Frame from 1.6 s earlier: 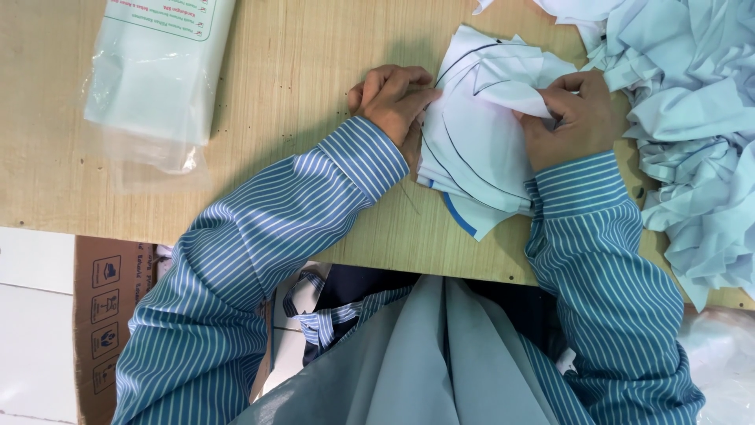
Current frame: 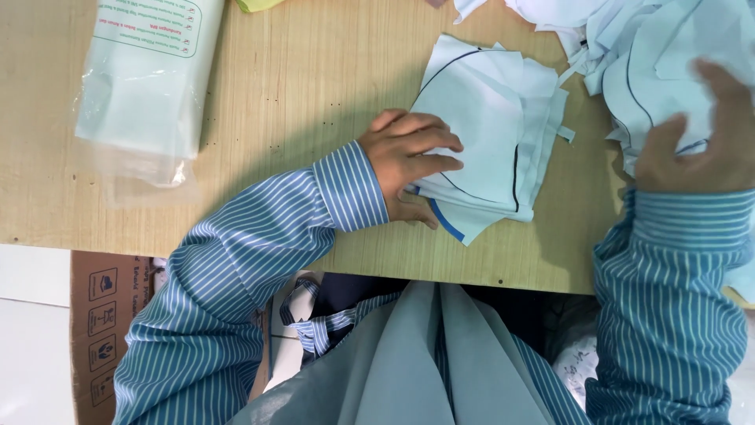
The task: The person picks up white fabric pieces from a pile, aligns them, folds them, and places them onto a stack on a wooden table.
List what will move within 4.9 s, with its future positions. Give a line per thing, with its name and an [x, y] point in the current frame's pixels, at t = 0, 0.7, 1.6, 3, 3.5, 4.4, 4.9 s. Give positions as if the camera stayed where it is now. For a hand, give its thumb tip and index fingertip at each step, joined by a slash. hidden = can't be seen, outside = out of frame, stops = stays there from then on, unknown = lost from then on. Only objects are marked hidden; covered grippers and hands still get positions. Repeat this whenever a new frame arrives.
stack of white fabric pieces with dark markings: [486, 139] [481, 152] [476, 157] [489, 141] stops
left hand: [442, 223]/[458, 162] [446, 208]/[443, 200] [433, 213]/[464, 201] [447, 184]/[446, 143] [450, 182]/[445, 147] [441, 173]/[445, 155] [440, 158]/[442, 140]
right hand: [644, 121]/[648, 92] [494, 224]/[483, 218] [493, 226]/[494, 224] [536, 151]/[554, 143] [472, 192]/[507, 144] [538, 190]/[573, 167] [495, 172]/[515, 139]

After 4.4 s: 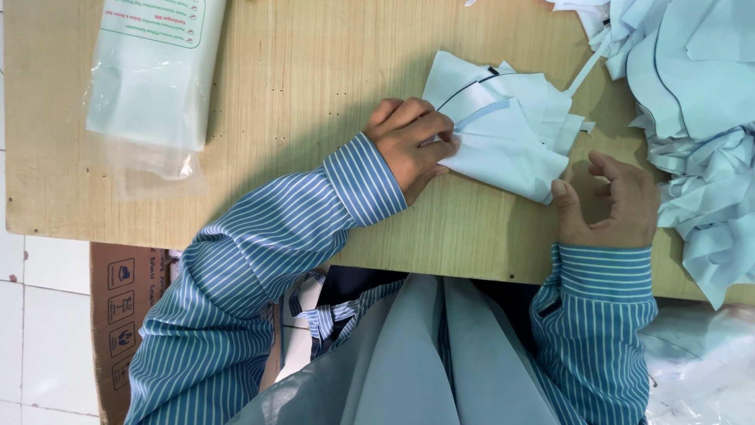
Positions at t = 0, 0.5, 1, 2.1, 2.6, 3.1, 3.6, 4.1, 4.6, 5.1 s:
stack of white fabric pieces with dark markings: [501, 130] [498, 128] [492, 145] [482, 146] [490, 150] [470, 139] [454, 120] [449, 110] [438, 101] [423, 107]
left hand: [451, 164]/[454, 145] [449, 149]/[452, 129] [443, 145]/[455, 132] [438, 131]/[447, 121] [434, 142]/[440, 138] [418, 195]/[432, 189] [500, 234]/[492, 195] [498, 168]/[490, 180] [467, 165]/[482, 160] [450, 168]/[455, 159]
right hand: [553, 181]/[591, 157] [507, 163]/[530, 128] [494, 216]/[497, 219] [476, 153]/[483, 159] [488, 215]/[490, 203] [486, 162]/[494, 131] [517, 106]/[539, 101] [510, 75]/[529, 75] [509, 51]/[527, 27] [478, 41]/[490, 28]

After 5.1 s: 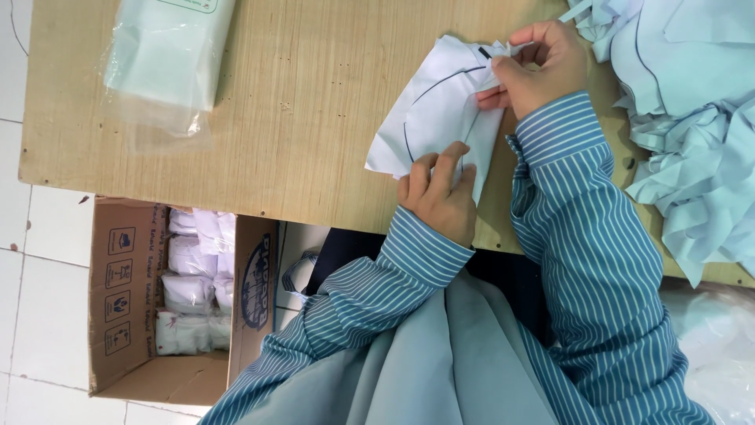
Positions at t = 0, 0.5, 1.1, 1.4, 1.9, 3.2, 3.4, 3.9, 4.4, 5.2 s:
stack of white fabric pieces with dark markings: [442, 116] [453, 119] [463, 136] [462, 130] [458, 138] [469, 116] [470, 113] [471, 105] stops
left hand: [465, 175]/[470, 167] [469, 182]/[474, 163] [417, 199]/[431, 179] [435, 182]/[438, 181] [449, 199]/[453, 197] [469, 160]/[460, 151] [475, 148]/[461, 145] [477, 139]/[453, 149] [498, 150]/[505, 116] [472, 156]/[470, 135]
right hand: [498, 56]/[509, 45] [520, 138]/[501, 130] [488, 216]/[475, 186] [487, 205]/[472, 185] [477, 209]/[477, 195] [518, 129]/[512, 142] [516, 119]/[511, 130] [490, 148]/[498, 143] [482, 164]/[486, 148] [495, 152]/[506, 128]

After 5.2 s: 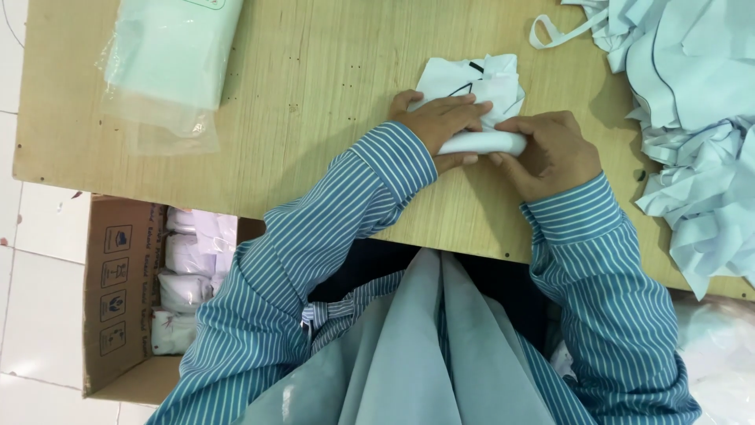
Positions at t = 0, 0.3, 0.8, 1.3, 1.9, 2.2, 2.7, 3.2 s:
left hand: [472, 157]/[470, 136] [482, 104]/[468, 89] [480, 92]/[463, 88] [465, 134]/[487, 111] [465, 101]/[479, 87] [476, 89]/[457, 78] [473, 110]/[459, 75] [455, 118]/[462, 82]
right hand: [495, 154]/[507, 130] [509, 122]/[519, 104] [515, 103]/[512, 91] [488, 167]/[502, 122] [510, 120]/[526, 92] [509, 97]/[518, 86] [502, 86]/[513, 60] [491, 99]/[508, 87]

